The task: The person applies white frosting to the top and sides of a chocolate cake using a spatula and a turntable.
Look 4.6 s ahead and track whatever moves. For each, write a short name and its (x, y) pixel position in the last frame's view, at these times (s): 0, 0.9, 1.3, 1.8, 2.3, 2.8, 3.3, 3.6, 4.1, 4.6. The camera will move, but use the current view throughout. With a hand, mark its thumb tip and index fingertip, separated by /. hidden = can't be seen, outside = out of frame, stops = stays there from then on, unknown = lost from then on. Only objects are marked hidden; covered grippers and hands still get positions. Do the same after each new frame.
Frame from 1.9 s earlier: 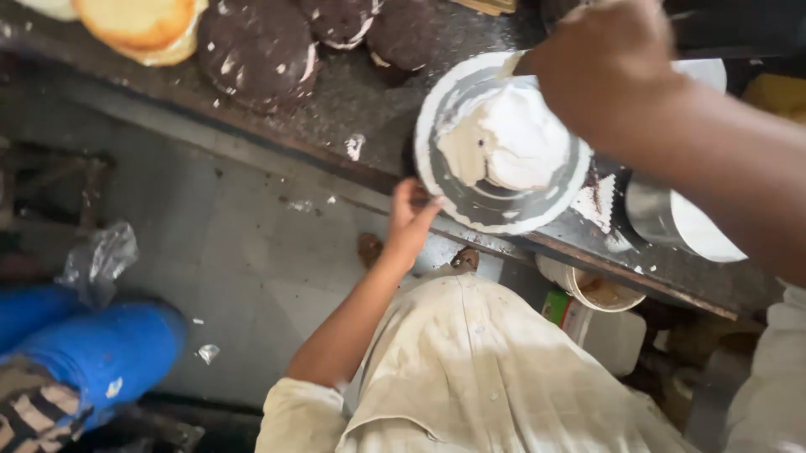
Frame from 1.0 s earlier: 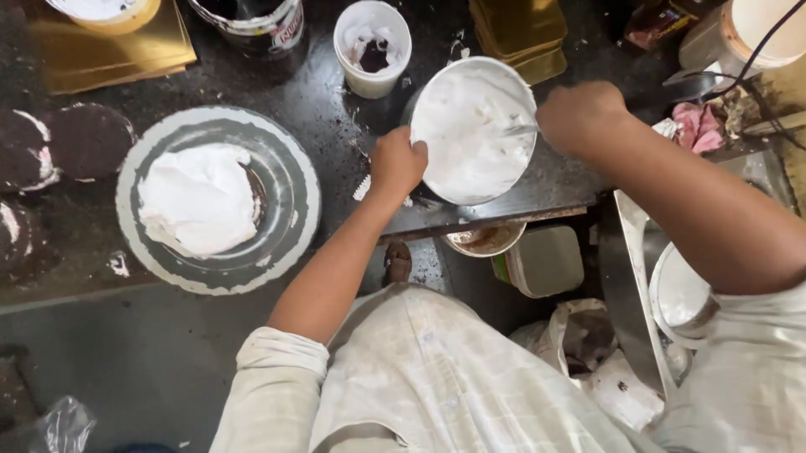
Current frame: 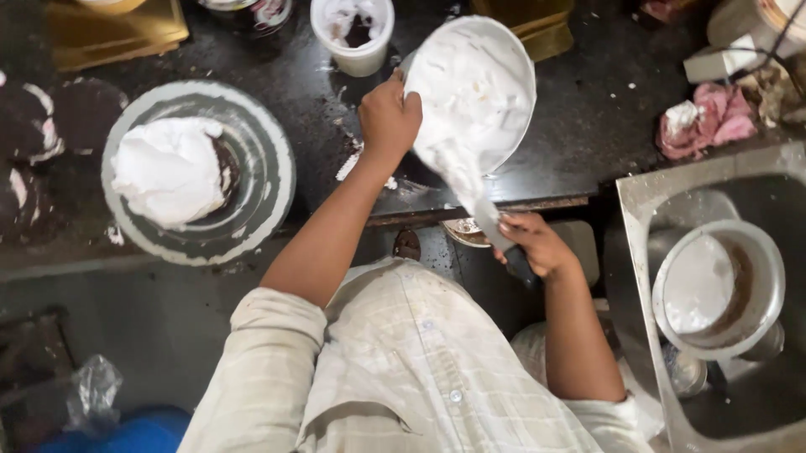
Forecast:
black-handled icing spatula: (486, 218) (234, 190) (99, 233) (70, 235) (74, 223) (55, 239) (25, 162) (34, 130) (423, 134) (543, 161)
round gray cake turntable: (198, 174) (231, 172) (241, 172) (241, 174) (240, 173) (241, 175) (232, 182) (240, 181) (190, 178) (190, 178)
white-frosted chocolate cake: (171, 171) (209, 173) (217, 177) (219, 183) (230, 186) (223, 184) (208, 186) (220, 178) (169, 166) (169, 166)
steel pot of white frosting: (469, 98) (441, 131) (441, 131) (441, 131) (441, 131) (441, 131) (441, 131) (441, 131) (441, 131) (462, 101)
left hand: (414, 93)/(403, 103) (194, 263)/(196, 247) (210, 258)/(213, 239) (215, 260)/(224, 245) (221, 263)/(234, 253) (223, 268)/(232, 256) (198, 269)/(207, 256) (199, 267)/(211, 258) (248, 257)/(278, 238) (416, 71)/(415, 63)
right hand: (500, 227)/(490, 230) (259, 203)/(250, 203) (122, 241)/(121, 227) (82, 242)/(89, 226) (71, 217)/(89, 199) (60, 236)/(66, 220) (72, 232)/(70, 211) (60, 188)/(57, 169) (442, 172)/(456, 153) (546, 179)/(552, 170)

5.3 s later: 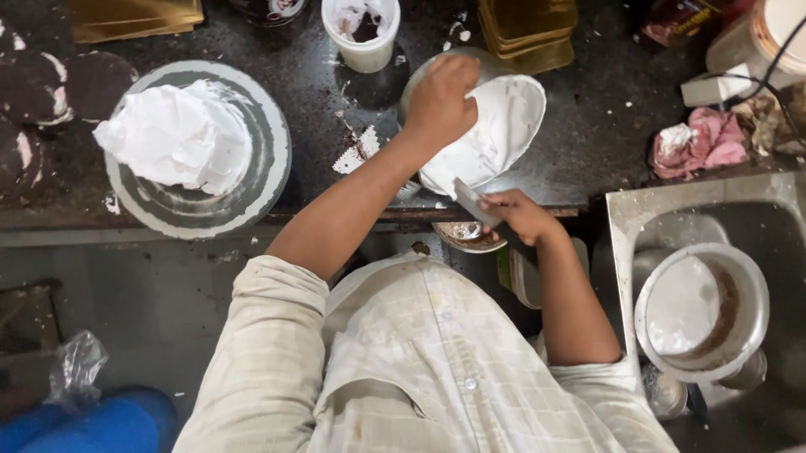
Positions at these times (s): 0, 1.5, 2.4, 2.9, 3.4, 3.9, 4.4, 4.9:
black-handled icing spatula: (476, 205) (75, 184) (11, 107) (23, 77) (4, 87) (10, 99) (23, 95) (35, 106)
round gray cake turntable: (198, 151) (189, 166) (176, 169) (203, 168) (207, 170) (196, 169) (196, 163) (182, 177)
white-frosted chocolate cake: (176, 138) (170, 153) (160, 176) (196, 164) (204, 170) (191, 171) (197, 170) (180, 181)
steel pot of white frosting: (479, 128) (412, 177) stops
left hand: (467, 96)/(472, 85) (180, 229)/(191, 227) (186, 250)/(188, 224) (208, 247)/(220, 234) (210, 247)/(221, 230) (200, 247)/(213, 232) (197, 242)/(215, 232) (180, 248)/(196, 242)
right hand: (481, 208)/(475, 213) (88, 199)/(83, 179) (38, 186)/(53, 183) (33, 145)/(50, 142) (37, 162)/(49, 153) (42, 174)/(54, 167) (58, 173)/(61, 164) (55, 183)/(68, 176)

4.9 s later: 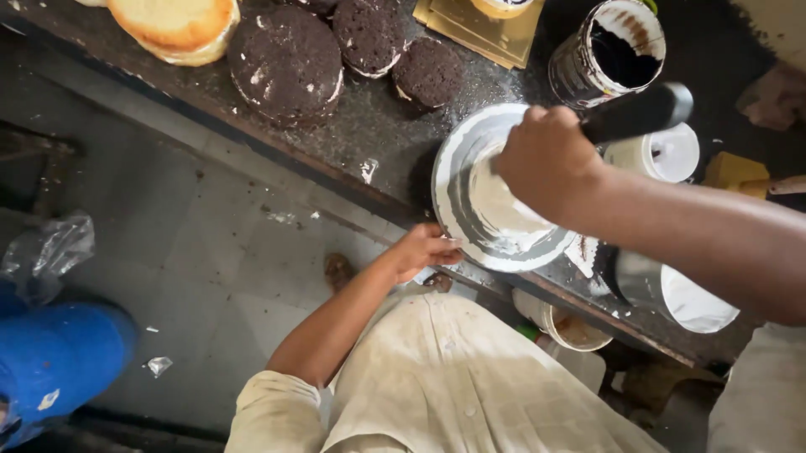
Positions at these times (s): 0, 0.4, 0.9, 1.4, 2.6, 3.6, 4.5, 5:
black-handled icing spatula: (597, 126) (605, 154) (606, 146) (603, 153) (586, 160) (774, 364) (689, 341) (726, 302)
round gray cake turntable: (509, 189) (509, 188) (509, 188) (507, 189) (496, 190) (498, 176) stops
white-frosted chocolate cake: (504, 191) (500, 187) (498, 184) (497, 178) (483, 184) (517, 169) stops
steel pot of white frosting: (680, 289) (680, 289) (680, 289) (680, 289) (680, 289) (680, 289) (735, 298) (693, 272)
left hand: (457, 242)/(462, 241) (453, 227)/(460, 223) (457, 242)/(465, 234) (392, 189)/(453, 205) (361, 163)/(427, 168) (661, 272)/(630, 248) (705, 270)/(700, 264) (574, 278)/(571, 262)
right hand: (528, 176)/(517, 168) (531, 200)/(532, 198) (530, 194)/(506, 194) (522, 204)/(519, 207) (520, 207)/(509, 209) (770, 395)/(778, 386) (701, 331)/(685, 322) (720, 333)/(739, 310)

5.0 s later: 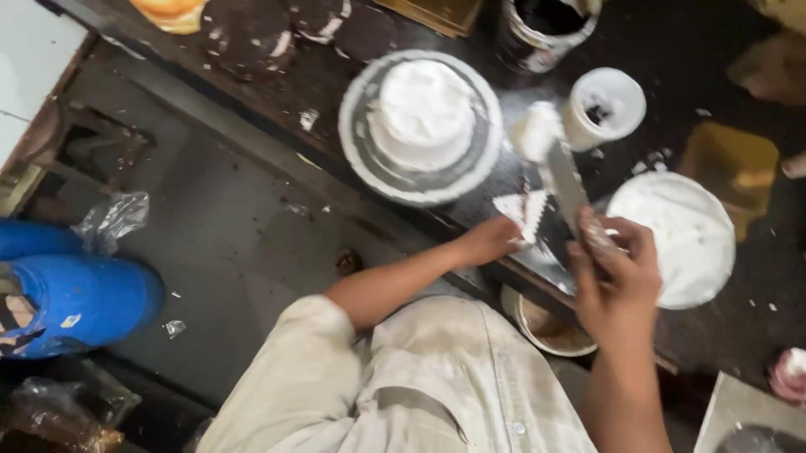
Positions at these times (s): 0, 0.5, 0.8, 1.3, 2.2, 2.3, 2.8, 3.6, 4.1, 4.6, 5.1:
black-handled icing spatula: (574, 208) (458, 143) (443, 150) (452, 166) (440, 159) (463, 150) (458, 149) (457, 165) (454, 165) (427, 176) (424, 82)
round gray cake turntable: (421, 128) (414, 134) (416, 133) (419, 129) (418, 136) (417, 134) (420, 140) (419, 139) (424, 141) (421, 139) (429, 146)
white-frosted chocolate cake: (423, 111) (414, 119) (413, 118) (416, 119) (420, 121) (417, 117) (424, 131) stops
left hand: (518, 247)/(517, 232) (342, 141)/(349, 141) (355, 168)/(361, 167) (345, 148)/(342, 143) (370, 188)/(373, 193) (357, 161)/(362, 163) (377, 69)/(375, 73) (387, 218)/(389, 218) (360, 186)/(361, 196) (364, 182)/(368, 182) (362, 178)/(389, 190)
right hand: (576, 246)/(582, 213) (462, 164)/(457, 154) (448, 171)/(446, 154) (454, 190)/(451, 170) (437, 179)/(433, 156) (464, 178)/(462, 152) (461, 171)/(459, 153) (464, 187)/(460, 164) (460, 189)/(459, 168) (442, 199)/(430, 176) (371, 134)/(378, 137)

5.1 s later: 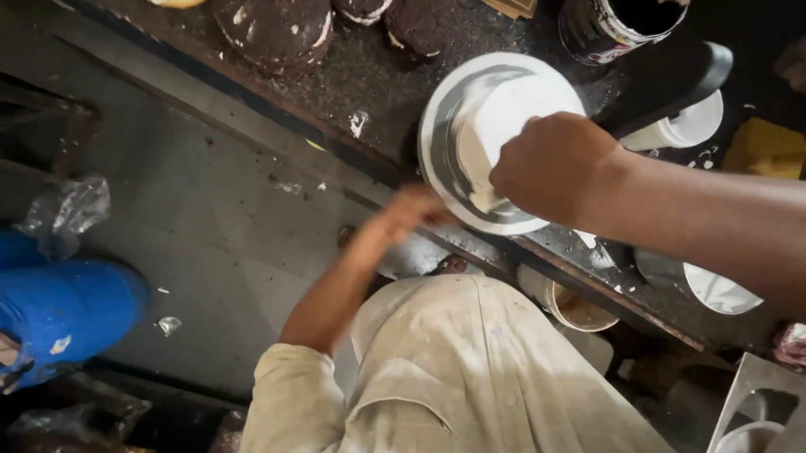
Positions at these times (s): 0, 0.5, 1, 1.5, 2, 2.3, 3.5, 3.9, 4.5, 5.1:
black-handled icing spatula: (620, 131) (622, 125) (618, 113) (611, 109) (602, 110) (599, 120) (610, 113) (607, 114) (688, 152) (589, 335)
round gray cake turntable: (504, 145) (505, 144) (506, 140) (504, 145) (500, 142) (500, 147) (497, 140) (493, 142) (495, 134) (483, 126)
white-frosted chocolate cake: (509, 128) (514, 135) (512, 130) (507, 135) (501, 129) (503, 139) (500, 129) (501, 136) (509, 129) (491, 122)
left hand: (440, 188)/(457, 193) (391, 162)/(447, 158) (365, 153)/(431, 142) (364, 154)/(435, 145) (359, 138)/(436, 142) (372, 148)/(439, 149) (401, 158)/(453, 167) (371, 146)/(434, 147) (418, 102)/(429, 103) (439, 53)/(436, 74)
right hand: (534, 181)/(537, 182) (542, 180)/(544, 183) (537, 174)/(540, 177) (511, 189)/(527, 181) (515, 180)/(512, 177) (522, 178)/(518, 177) (529, 164)/(518, 166) (525, 171)/(520, 172) (703, 215)/(686, 175) (581, 348)/(598, 338)

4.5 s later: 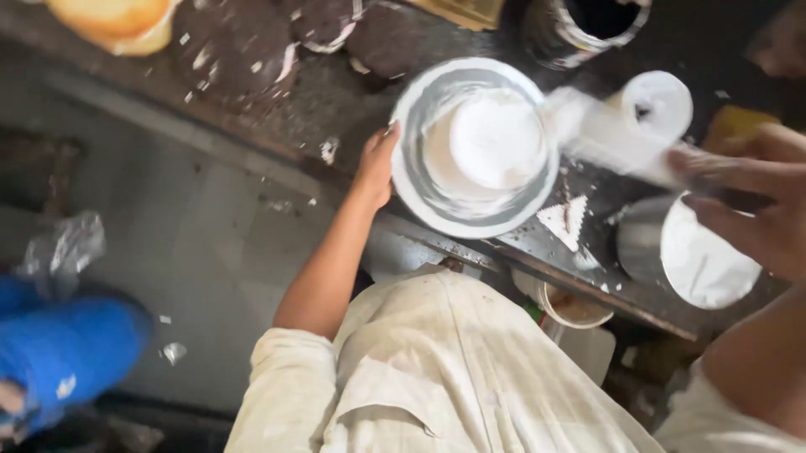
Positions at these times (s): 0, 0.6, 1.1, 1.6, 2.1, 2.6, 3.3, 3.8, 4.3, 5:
black-handled icing spatula: (661, 161) (589, 339) (545, 217) (548, 246) (702, 308) (635, 342) (561, 225) (628, 206) (602, 216) (536, 230)
white-frosted chocolate cake: (489, 142) (472, 136) (476, 127) (478, 126) (479, 126) (470, 130) (481, 126) (479, 130) (472, 133) (479, 132)
left hand: (396, 125)/(407, 123) (411, 74)/(412, 93) (452, 256)/(458, 247) (395, 179)/(403, 174) (454, 215)/(456, 211) (385, 145)/(389, 140) (394, 158)/(397, 159) (391, 156)/(393, 152) (371, 124)/(371, 117) (391, 149)/(389, 130)
right hand: (682, 223)/(661, 185) (582, 353)/(599, 341) (544, 222)/(558, 186) (547, 254)/(556, 217) (686, 330)/(696, 312) (625, 350)/(619, 351) (556, 232)/(575, 205) (627, 223)/(637, 200) (606, 256)/(613, 226) (528, 237)/(547, 211)

